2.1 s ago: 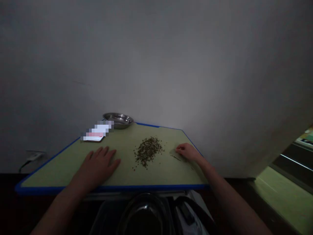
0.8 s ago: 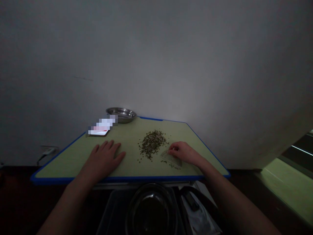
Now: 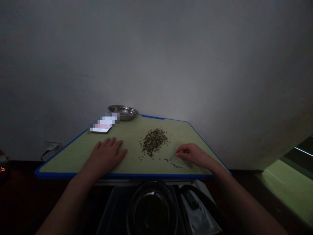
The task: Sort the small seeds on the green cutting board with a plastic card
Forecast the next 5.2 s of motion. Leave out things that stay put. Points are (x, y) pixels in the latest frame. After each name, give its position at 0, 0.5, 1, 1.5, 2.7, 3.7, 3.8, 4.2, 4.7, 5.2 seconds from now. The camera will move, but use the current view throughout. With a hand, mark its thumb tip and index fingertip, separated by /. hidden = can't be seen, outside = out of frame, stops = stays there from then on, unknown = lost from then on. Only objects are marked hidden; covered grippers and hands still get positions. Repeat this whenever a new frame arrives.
clear plastic card: (180, 161) (185, 161) (172, 160) (168, 162) (169, 166) (164, 167) (162, 165) (161, 161) (150, 157) (143, 163)
right hand: (177, 154)/(176, 156) (183, 154)/(183, 157) (170, 152)/(170, 154) (165, 155)/(165, 157) (168, 158)/(168, 161) (163, 161)/(163, 163) (161, 159)/(161, 161) (156, 154)/(157, 155) (147, 149)/(149, 150) (140, 156)/(141, 156)

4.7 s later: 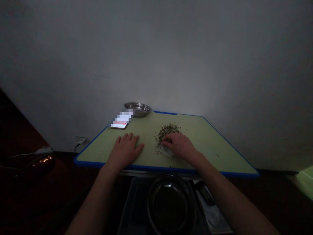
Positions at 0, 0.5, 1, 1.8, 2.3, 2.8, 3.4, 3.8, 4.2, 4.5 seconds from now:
clear plastic card: (165, 150) (160, 156) (166, 161) (190, 153) (203, 152) (201, 151) (199, 150) (200, 145) (199, 145) (198, 146)
left hand: (142, 144)/(138, 137) (142, 144)/(138, 137) (142, 145)/(138, 137) (142, 145)/(138, 137) (141, 144)/(137, 137) (140, 144)/(137, 138) (141, 146)/(139, 138) (142, 148)/(139, 139) (144, 153)/(138, 140) (141, 155)/(138, 143)
right hand: (163, 143)/(164, 143) (157, 149)/(157, 149) (161, 155)/(160, 154) (188, 146)/(188, 150) (206, 143)/(212, 156) (204, 143)/(211, 154) (202, 143)/(209, 154) (206, 140)/(203, 149) (203, 140)/(200, 144) (201, 142)/(199, 146)

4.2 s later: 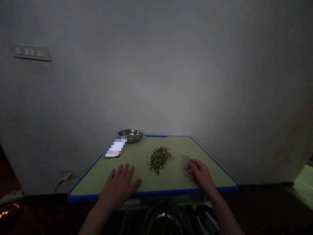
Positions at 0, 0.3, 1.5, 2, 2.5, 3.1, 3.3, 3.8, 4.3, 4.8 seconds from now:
clear plastic card: (186, 165) (185, 166) (166, 158) (145, 148) (139, 155) (148, 166) (146, 167) (149, 163) (155, 157) (157, 150)
pile of small seeds: (159, 159) (159, 159) (159, 159) (159, 159) (159, 159) (159, 159) (159, 159) (161, 158) (164, 157) (165, 156)
left hand: (138, 180)/(133, 167) (136, 183)/(133, 171) (161, 155)/(161, 153) (141, 150)/(141, 147) (134, 155)/(137, 151) (147, 169)/(147, 170) (144, 169)/(146, 171) (146, 163)/(148, 165) (154, 155)/(155, 156) (157, 150)/(159, 149)
right hand: (188, 161)/(188, 164) (187, 163)/(187, 167) (173, 161)/(168, 154) (185, 150)/(183, 146) (191, 154)/(192, 154) stops

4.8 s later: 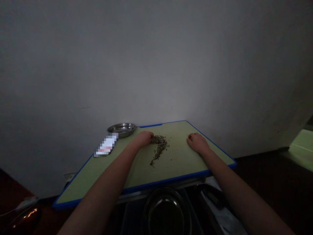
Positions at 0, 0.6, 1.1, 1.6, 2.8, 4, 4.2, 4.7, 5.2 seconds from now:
clear plastic card: (151, 140) (150, 134) (137, 134) (144, 133) (147, 136) (137, 144) (134, 141) (136, 146) (138, 151)
left hand: (151, 140)/(152, 139) (148, 132)/(149, 133) (135, 132)/(135, 133) (140, 130)/(142, 129) (142, 134)/(145, 135) (130, 144)/(134, 143) (127, 141)/(133, 140) (129, 148)/(135, 144) (131, 152)/(136, 148)

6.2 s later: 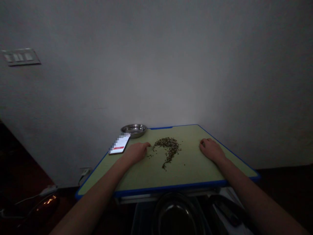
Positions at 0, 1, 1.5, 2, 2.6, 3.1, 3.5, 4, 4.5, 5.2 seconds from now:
clear plastic card: (151, 150) (153, 152) (150, 154) (150, 157) (151, 154) (153, 157) (146, 154) (147, 158) (153, 164) (157, 167)
left hand: (146, 149)/(149, 146) (149, 151)/(153, 150) (144, 154)/(148, 152) (145, 156)/(148, 154) (147, 153)/(150, 151) (150, 157)/(153, 156) (142, 154)/(145, 151) (144, 157)/(147, 154) (151, 161)/(153, 159) (153, 164)/(156, 161)

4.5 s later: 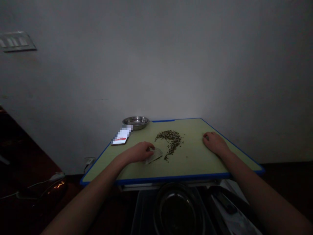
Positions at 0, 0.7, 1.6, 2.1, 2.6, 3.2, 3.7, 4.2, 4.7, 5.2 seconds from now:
clear plastic card: (155, 155) (158, 158) (167, 157) (168, 156) (169, 154) (168, 152) (168, 152) (169, 153) (169, 155) (172, 149)
left hand: (152, 153)/(155, 150) (155, 156)/(158, 153) (164, 152)/(167, 155) (167, 149)/(166, 155) (167, 149)/(167, 152) (167, 148)/(168, 152) (166, 148)/(168, 151) (167, 149)/(168, 152) (166, 149)/(167, 153) (171, 145)/(170, 149)

